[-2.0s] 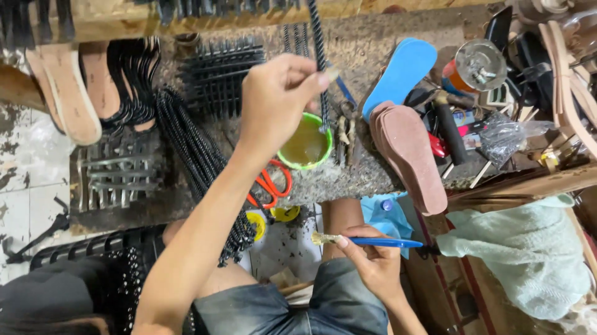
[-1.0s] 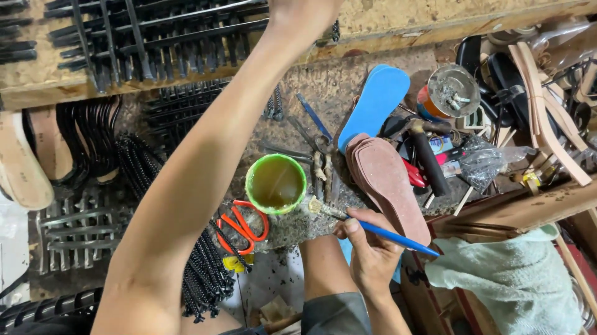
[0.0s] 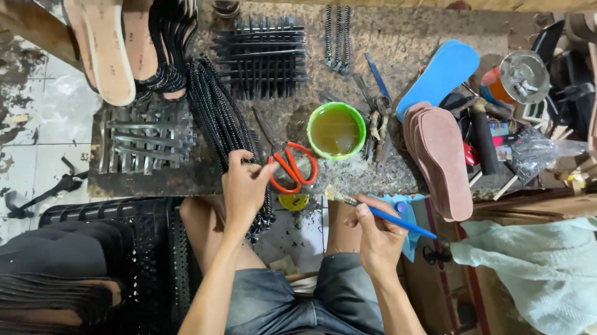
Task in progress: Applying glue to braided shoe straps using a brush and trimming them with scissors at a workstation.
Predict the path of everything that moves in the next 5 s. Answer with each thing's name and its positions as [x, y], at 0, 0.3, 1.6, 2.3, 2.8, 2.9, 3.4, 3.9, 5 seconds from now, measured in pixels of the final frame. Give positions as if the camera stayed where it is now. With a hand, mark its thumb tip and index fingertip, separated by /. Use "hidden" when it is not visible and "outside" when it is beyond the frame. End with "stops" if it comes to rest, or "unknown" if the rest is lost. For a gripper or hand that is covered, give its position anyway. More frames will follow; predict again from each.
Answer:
blue-handled glue brush: [381, 214] [355, 229] [396, 281] [362, 265] [392, 278] [385, 283] [379, 288] [374, 274] [391, 197]
black braided strap: [259, 181] [305, 284] [309, 264] [286, 241] [274, 205] [273, 204] [272, 203] [270, 186] [364, 44]
left hand: [275, 162]/[256, 157] [325, 264]/[322, 251] [305, 272]/[310, 254] [276, 211]/[276, 199] [291, 219]/[291, 217] [290, 220]/[289, 217] [289, 217]/[287, 216] [300, 217]/[300, 209] [369, 36]/[364, 44]
right hand: [361, 208]/[358, 199] [324, 241]/[349, 202] [364, 274]/[367, 260] [332, 293]/[357, 237] [362, 271]/[370, 257] [353, 274]/[361, 260] [344, 270]/[349, 266] [340, 261]/[344, 254] [368, 192]/[367, 192]

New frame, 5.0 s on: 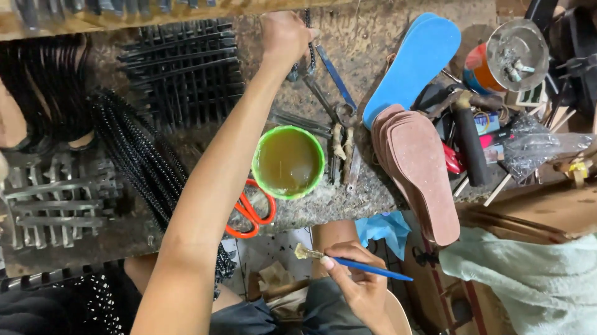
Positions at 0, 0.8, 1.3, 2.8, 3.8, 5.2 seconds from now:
blue-handled glue brush: [353, 264] [337, 183] stops
black braided strap: [310, 42] [293, 50] [293, 50] [293, 50] [293, 50] hidden
left hand: [315, 30]/[309, 43] [170, 197]/[166, 205] [151, 225]/[134, 230] outside outside outside
right hand: [324, 258]/[325, 255] [337, 182]/[325, 188] [300, 240]/[289, 244] outside outside outside

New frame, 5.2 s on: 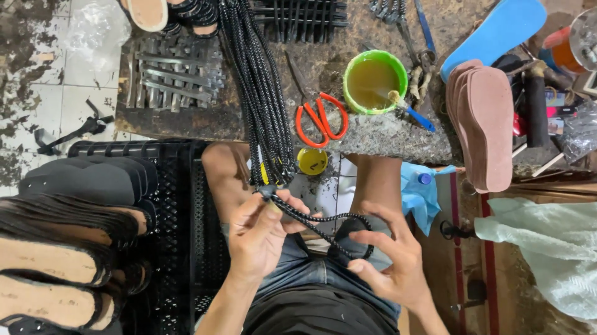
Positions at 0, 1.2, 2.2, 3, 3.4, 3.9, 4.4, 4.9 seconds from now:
orange-handled scissors: [312, 105] [312, 105] [312, 105] [312, 105] [312, 105] [312, 111] [337, 210] [330, 247]
black braided strap: [331, 223] [295, 204] [297, 204] [320, 217] [285, 191] [278, 193] [276, 211] [291, 219]
left hand: [275, 209]/[287, 193] [246, 178]/[251, 166] [239, 177]/[231, 153] [312, 211]/[317, 206] [287, 194]/[287, 184] [285, 192]/[284, 182] [284, 191]/[283, 182] [299, 200]/[295, 184]
right hand: [350, 260]/[352, 238] [347, 250]/[355, 238] [354, 243]/[370, 245] [323, 223]/[331, 214] [308, 142]/[307, 124] [320, 145]/[319, 118] [323, 223]/[340, 192] [347, 257]/[319, 268]

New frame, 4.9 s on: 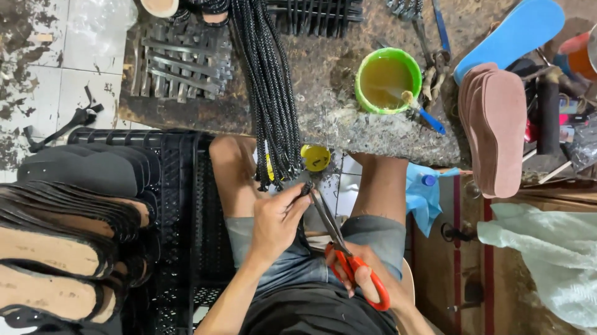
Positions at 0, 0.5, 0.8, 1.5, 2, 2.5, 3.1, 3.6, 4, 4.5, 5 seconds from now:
blue-handled glue brush: [424, 113] [424, 113] [424, 113] [424, 113] [424, 113] [429, 114] [467, 135] [430, 102] [429, 143] [439, 209] [424, 207]
orange-handled scissors: [342, 249] [350, 249] [347, 247] [348, 188] [321, 99] stops
black braided strap: [301, 219] [322, 218] [322, 217] [300, 153] [296, 63] [295, 132] [314, 174] [318, 198] [320, 210] [317, 238] [308, 240]
left hand: [310, 200]/[307, 183] [321, 217]/[319, 216] [321, 215]/[320, 213] [308, 158]/[308, 155] [312, 72]/[298, 66] [301, 93]/[308, 84] [325, 156]/[327, 146] [328, 177]/[324, 165] [337, 190]/[335, 172] [342, 212]/[348, 190] [339, 213]/[347, 193]
right hand: [362, 262]/[328, 270] [368, 255]/[324, 257] [359, 254]/[336, 266] [335, 189]/[342, 197] [323, 119]/[329, 109] [434, 105]/[418, 111] [441, 120]/[438, 120] [407, 93]/[413, 86] [407, 138]/[405, 149] [398, 197]/[404, 190] [387, 203]/[393, 191]

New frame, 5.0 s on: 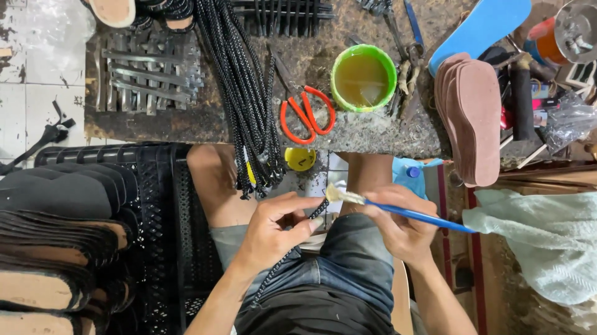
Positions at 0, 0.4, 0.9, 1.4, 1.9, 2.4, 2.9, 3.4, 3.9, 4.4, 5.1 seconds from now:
blue-handled glue brush: [401, 210] [387, 212] [413, 236] [396, 243] [411, 247] [426, 241] [436, 164] [409, 113] [424, 101] stops
black braided strap: [287, 253] [301, 187] [276, 141] [277, 140] [277, 142] [279, 137] [309, 91] [355, 83] [393, 100] outside hidden
left hand: [318, 222]/[324, 201] [301, 162]/[298, 152] [312, 177]/[309, 186] [317, 183]/[305, 190] [319, 181]/[306, 193] [323, 176]/[316, 188] [334, 139]/[330, 127] [367, 120]/[356, 112] [391, 134]/[386, 121] [442, 92]/[445, 83] [396, 115]/[398, 108]
right hand: [363, 209]/[369, 197] [350, 244]/[382, 186] [382, 225]/[387, 212] [356, 233]/[363, 220] [376, 237]/[378, 224] [386, 228]/[391, 217] [427, 154]/[420, 155] [411, 103]/[391, 111] [402, 116]/[407, 99] outside outside

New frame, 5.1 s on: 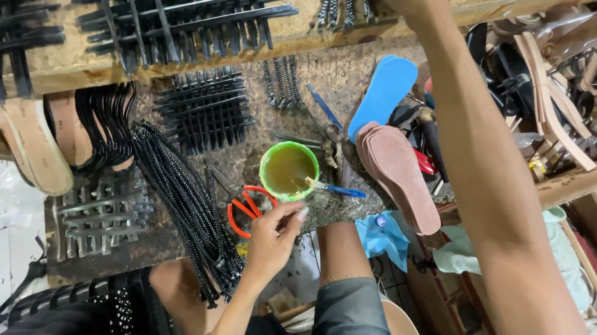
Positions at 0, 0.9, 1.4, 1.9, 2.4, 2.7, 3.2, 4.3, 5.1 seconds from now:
blue-handled glue brush: [337, 189] [337, 190] [345, 230] [348, 305] [351, 307] [363, 296] [309, 311] outside [330, 198]
black braided strap: [211, 205] [209, 203] [216, 227] outside outside outside [248, 272] [171, 283] [207, 257]
left hand: [304, 215]/[307, 204] [217, 204]/[207, 200] [217, 228]/[214, 220] outside/[275, 302] outside/[270, 313] outside/[262, 309] [272, 323]/[270, 326] [209, 305]/[205, 314] [232, 281]/[233, 267]
right hand: [403, 1]/[407, 13] [336, 180]/[326, 184] [326, 228]/[327, 222] [308, 306]/[315, 293] [310, 302]/[316, 295] [332, 281]/[336, 274] outside/[294, 291] outside/[294, 331] [322, 191]/[319, 199]

